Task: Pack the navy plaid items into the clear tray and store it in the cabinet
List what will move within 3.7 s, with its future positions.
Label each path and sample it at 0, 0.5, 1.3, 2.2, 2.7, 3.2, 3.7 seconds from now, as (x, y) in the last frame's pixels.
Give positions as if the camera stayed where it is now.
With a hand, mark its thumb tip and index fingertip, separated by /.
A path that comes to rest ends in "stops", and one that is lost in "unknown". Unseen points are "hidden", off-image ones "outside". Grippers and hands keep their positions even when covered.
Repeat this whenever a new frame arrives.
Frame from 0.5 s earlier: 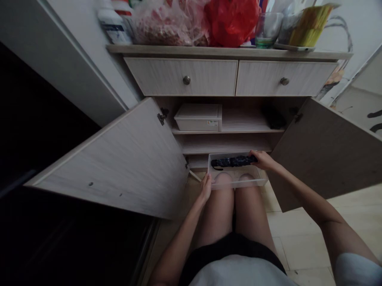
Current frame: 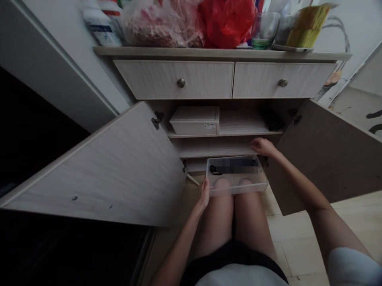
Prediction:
navy plaid folded umbrella: (269, 119) (269, 117) (251, 130) (232, 171) (236, 172) stops
dark navy folded umbrella: (277, 118) (277, 118) (277, 118) (277, 118) (277, 118) (273, 118) (267, 123)
right hand: (251, 147)/(251, 146) (268, 126)/(271, 123) (261, 136)/(262, 132) (250, 173)/(246, 168) (254, 141)/(255, 137) (273, 126)/(278, 122) (269, 128)/(275, 127)

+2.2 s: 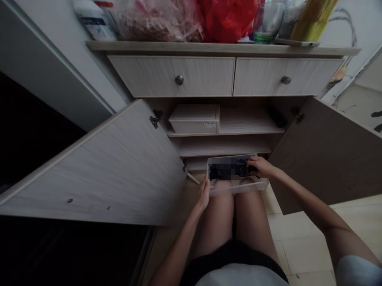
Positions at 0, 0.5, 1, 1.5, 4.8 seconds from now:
dark navy folded umbrella: (277, 116) (277, 116) (274, 116) (268, 122) hidden
right hand: (251, 173)/(247, 169) (255, 141)/(256, 137) (275, 125)/(280, 121) (271, 127)/(277, 126) unknown

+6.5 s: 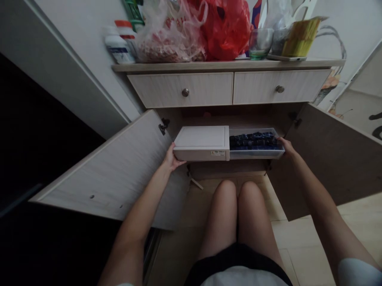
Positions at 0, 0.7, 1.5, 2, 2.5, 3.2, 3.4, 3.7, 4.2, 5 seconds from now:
white plastic drawer box: (202, 143) (214, 141) (227, 137) (229, 132) (232, 128) (231, 126) (230, 124) (229, 121) (229, 118) (229, 117)
left hand: (175, 142)/(180, 144) (187, 140)/(192, 143) (201, 139)/(205, 141) (213, 139)/(211, 138) (215, 134)/(213, 137) (225, 145)/(222, 134) (226, 142)/(221, 131) (226, 137)/(222, 126) (226, 131)/(222, 121) (224, 127)/(222, 118)
right hand: (275, 136)/(274, 140) (266, 134)/(267, 138) (256, 124)/(244, 132) (250, 133)/(251, 126) (250, 125)/(249, 123) (238, 144)/(240, 132) (237, 141)/(239, 129) (236, 135)/(238, 125) (237, 130)/(237, 120) (234, 127)/(236, 117)

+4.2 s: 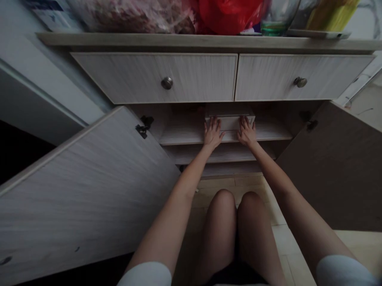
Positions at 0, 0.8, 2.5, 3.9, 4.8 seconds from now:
left-hinged wooden cabinet door: (85, 197) (85, 197) (112, 190) (187, 147) (187, 142)
right-hinged wooden cabinet door: (337, 169) (337, 169) (334, 169) (270, 141) (270, 139)
left hand: (225, 132)/(221, 120) (223, 127)/(220, 115) (27, 282)/(40, 268) (226, 141)/(227, 139) (227, 132)/(228, 132)
right hand: (238, 131)/(239, 119) (235, 127)/(237, 114) outside (244, 139)/(244, 142) (238, 130)/(239, 132)

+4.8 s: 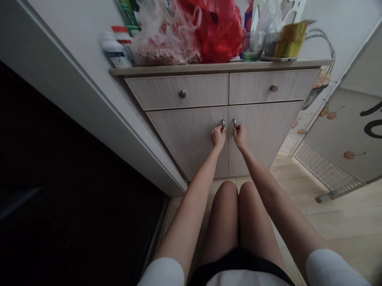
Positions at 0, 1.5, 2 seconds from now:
left hand: (224, 129)/(225, 129) (224, 130)/(221, 128) (222, 143)/(222, 142)
right hand: (233, 127)/(234, 129) (233, 127)/(237, 126) (240, 138)/(239, 138)

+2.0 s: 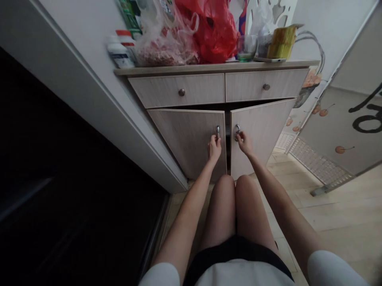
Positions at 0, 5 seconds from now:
left-hinged wooden cabinet door: (192, 145) (121, 174)
right-hinged wooden cabinet door: (260, 137) (302, 145)
right hand: (236, 134)/(235, 134) (231, 122)/(230, 114)

